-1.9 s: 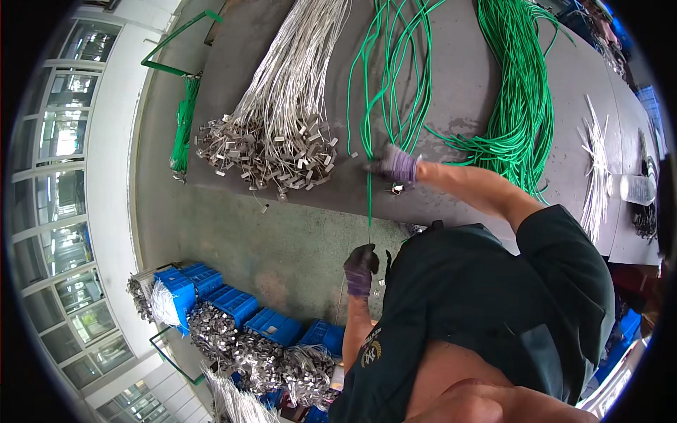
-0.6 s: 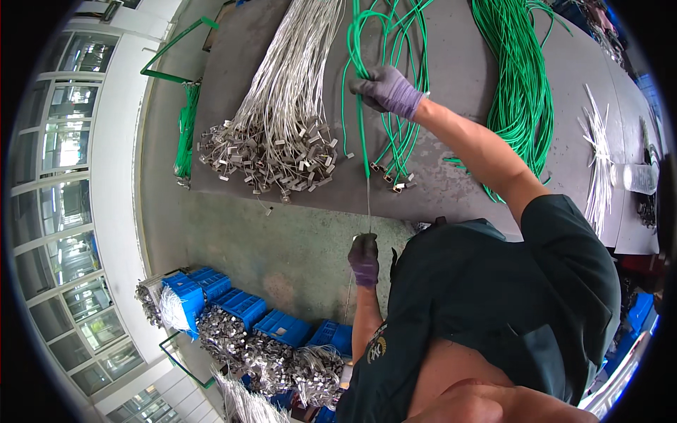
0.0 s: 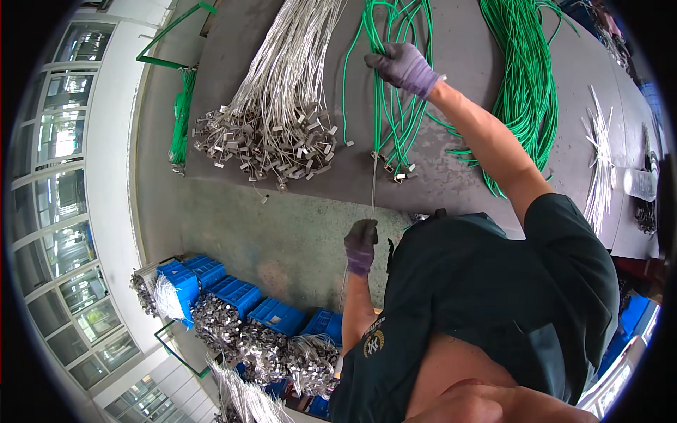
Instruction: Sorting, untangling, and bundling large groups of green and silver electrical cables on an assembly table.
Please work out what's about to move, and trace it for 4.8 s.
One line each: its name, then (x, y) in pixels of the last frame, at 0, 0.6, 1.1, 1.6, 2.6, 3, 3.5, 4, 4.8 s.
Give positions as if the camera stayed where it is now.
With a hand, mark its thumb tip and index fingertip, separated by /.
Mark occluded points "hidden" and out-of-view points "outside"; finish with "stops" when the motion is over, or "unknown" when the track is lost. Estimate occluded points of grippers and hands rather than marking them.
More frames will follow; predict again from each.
green plastic cable sleeves: (373, 42) (374, 57) (371, 118) (373, 101) (369, 90) (375, 109) (378, 99) (387, 99) (390, 108)
silver wires with metal clips: (373, 199) (365, 200) (377, 192) (371, 178) (371, 239) (370, 230) (374, 229) (375, 219) (368, 169)
left hand: (372, 224)/(375, 224) (364, 215)/(368, 216) (365, 203)/(368, 204) (355, 190)/(359, 195) (361, 180)/(367, 184) (361, 178)/(363, 188) (368, 188)/(373, 193) (379, 201)/(380, 205) (376, 188)/(378, 195)
right hand: (367, 58)/(381, 69) (369, 86)/(383, 92) (367, 138)/(378, 140) (382, 127)/(383, 137) (372, 101)/(364, 109) (373, 126)/(378, 138) (382, 115)/(391, 126) (385, 115)/(392, 129) (384, 133)/(391, 141)

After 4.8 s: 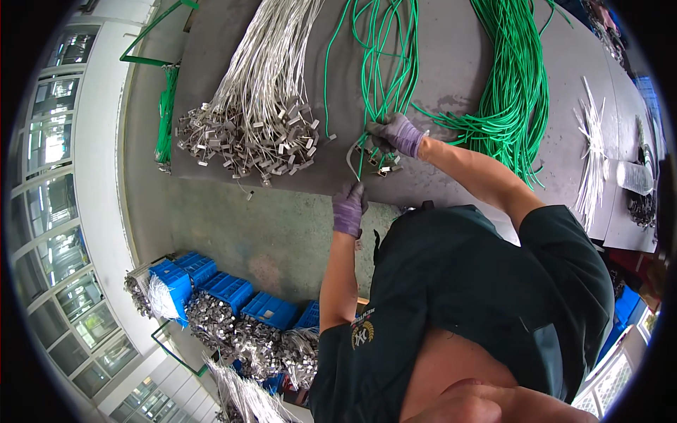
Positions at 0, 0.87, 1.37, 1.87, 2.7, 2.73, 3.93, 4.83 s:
silver wires with metal clips: (351, 164) (364, 158) (363, 171) (368, 180) (359, 187) (360, 188) (383, 172) (382, 169)
left hand: (361, 183)/(362, 190) (360, 165)/(362, 170) (355, 170)/(357, 175) (358, 169)/(359, 172) (342, 139)/(351, 151) (343, 140)/(348, 149) (381, 184)/(385, 171) (381, 185)/(375, 178)
right hand: (367, 127)/(374, 135) (378, 120)/(379, 131) (378, 106)/(377, 115) (372, 119)/(376, 124) (364, 132)/(368, 138) (364, 129)/(368, 136) (377, 121)/(382, 128) (386, 99)/(382, 108)

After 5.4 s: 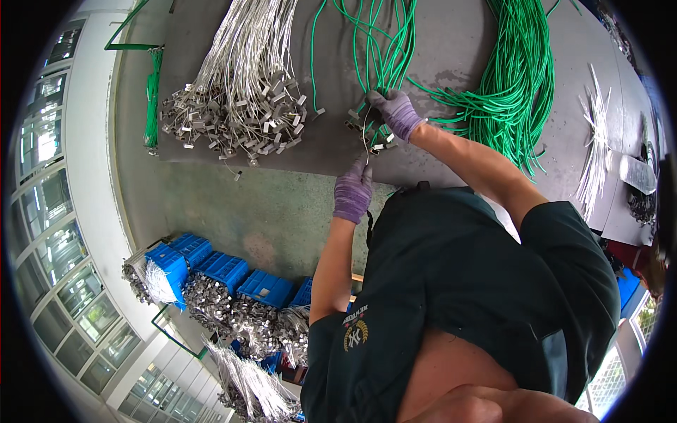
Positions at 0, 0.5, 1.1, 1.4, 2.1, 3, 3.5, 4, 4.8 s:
green plastic cable sleeves: (372, 79) (374, 76) (375, 88) (372, 87) (372, 102) (428, 66) hidden hidden hidden
silver wires with metal clips: (366, 146) (366, 147) (366, 155) (361, 157) (364, 164) hidden hidden hidden hidden
left hand: (366, 167)/(362, 153) (364, 168)/(361, 156) (365, 168)/(367, 165) (360, 170)/(363, 172) (357, 169)/(360, 166) (354, 128)/(347, 120) (361, 130)/(356, 126) (351, 107)/(342, 102) (341, 100)/(326, 90)
right hand: (370, 91)/(369, 103) (368, 90)/(371, 103) (363, 116)/(374, 121) (365, 106)/(374, 115) (362, 122)/(371, 132) (419, 102)/(418, 99) unknown

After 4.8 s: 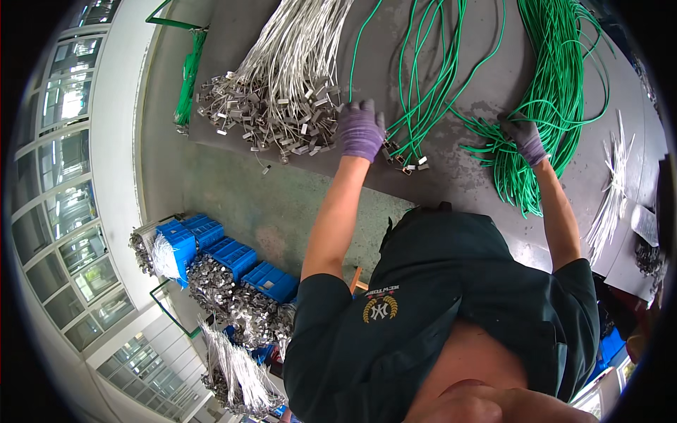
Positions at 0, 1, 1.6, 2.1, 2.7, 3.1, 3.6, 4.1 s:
green plastic cable sleeves: (592, 118) (586, 122) (586, 121) (469, 88) (458, 104) (455, 94) (454, 100) (460, 85)
silver wires with metal clips: hidden (304, 69) (305, 99) (339, 165) (344, 187) (358, 178) (353, 195) (356, 168)
left hand: (376, 115)/(363, 103) (314, 85)/(307, 89) (305, 113)/(304, 109) (345, 224)/(345, 223) (358, 252)/(360, 246) (368, 274)/(370, 272) (363, 242)/(369, 239) (364, 225)/(368, 224)
right hand: (502, 118)/(499, 118) (488, 130)/(488, 130) (488, 114)/(483, 114) (345, 102)/(344, 100) (326, 98)/(327, 100) (336, 90)/(337, 95) (335, 136)/(337, 144) (350, 54)/(348, 64)

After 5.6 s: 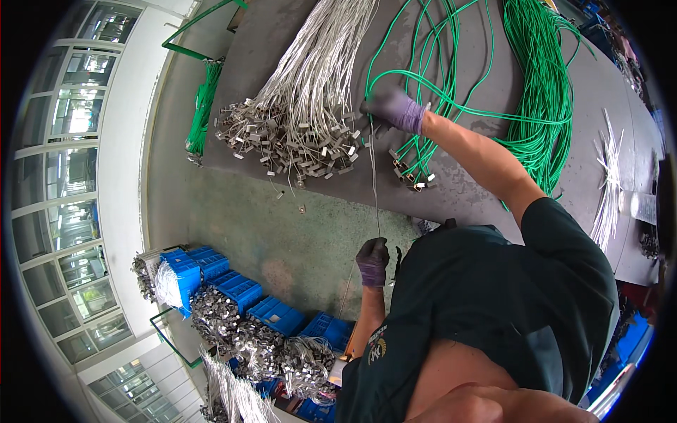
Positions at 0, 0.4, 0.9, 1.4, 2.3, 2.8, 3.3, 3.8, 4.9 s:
green plastic cable sleeves: (460, 107) (449, 102) (440, 96) (400, 39) (393, 34) (379, 32) (405, 59) (402, 74) (395, 96)
silver wires with metal clips: (374, 185) (375, 192) (375, 201) (378, 208) (376, 205) (372, 212) (381, 197) (384, 183) (391, 214)
left hand: (381, 241)/(384, 241) (382, 240)/(385, 240) (381, 238)/(383, 239) (383, 236)/(385, 235) (382, 238)/(386, 236) (378, 239)/(381, 238) (376, 212)/(380, 217) (382, 199)/(385, 200) (386, 197)/(386, 199)
right hand: (364, 107)/(366, 112) (365, 127)/(366, 131) (366, 144)/(368, 149) (368, 152)/(378, 156) (378, 125)/(386, 124) (378, 128)/(384, 122) (389, 125)/(399, 134) (390, 109)/(401, 116) (387, 153)/(389, 155)

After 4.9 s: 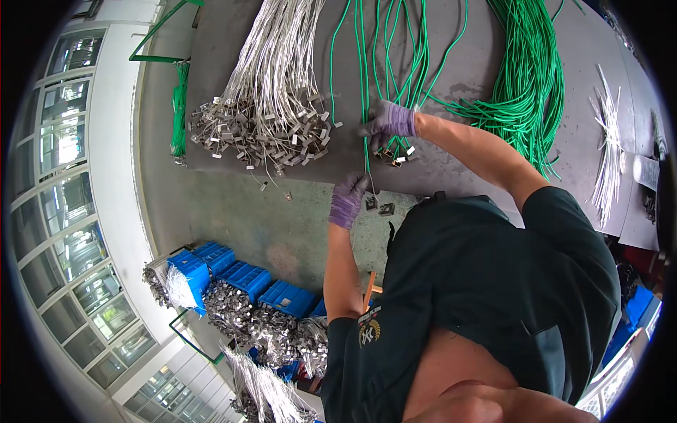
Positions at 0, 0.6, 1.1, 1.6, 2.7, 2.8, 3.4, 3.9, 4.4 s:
green plastic cable sleeves: (363, 69) (367, 73) (368, 77) (377, 55) (389, 43) stops
silver wires with metal clips: (373, 194) (375, 171) (384, 200) (375, 165) (368, 143) stops
left hand: (367, 176)/(368, 178) (357, 170)/(357, 179) (339, 141)/(351, 145) (350, 150)/(350, 150) (367, 162)/(352, 149) (365, 165)/(352, 152) (366, 178)/(360, 170) (363, 184)/(358, 177) (364, 187)/(360, 180)
right hand: (362, 131)/(365, 131) (367, 127)/(371, 128) (358, 142)/(363, 145) (364, 106)/(368, 110) (524, 68)/(525, 68) (531, 75)/(533, 78) (536, 110)/(538, 116) (548, 104)/(549, 110) (551, 95)/(552, 101)

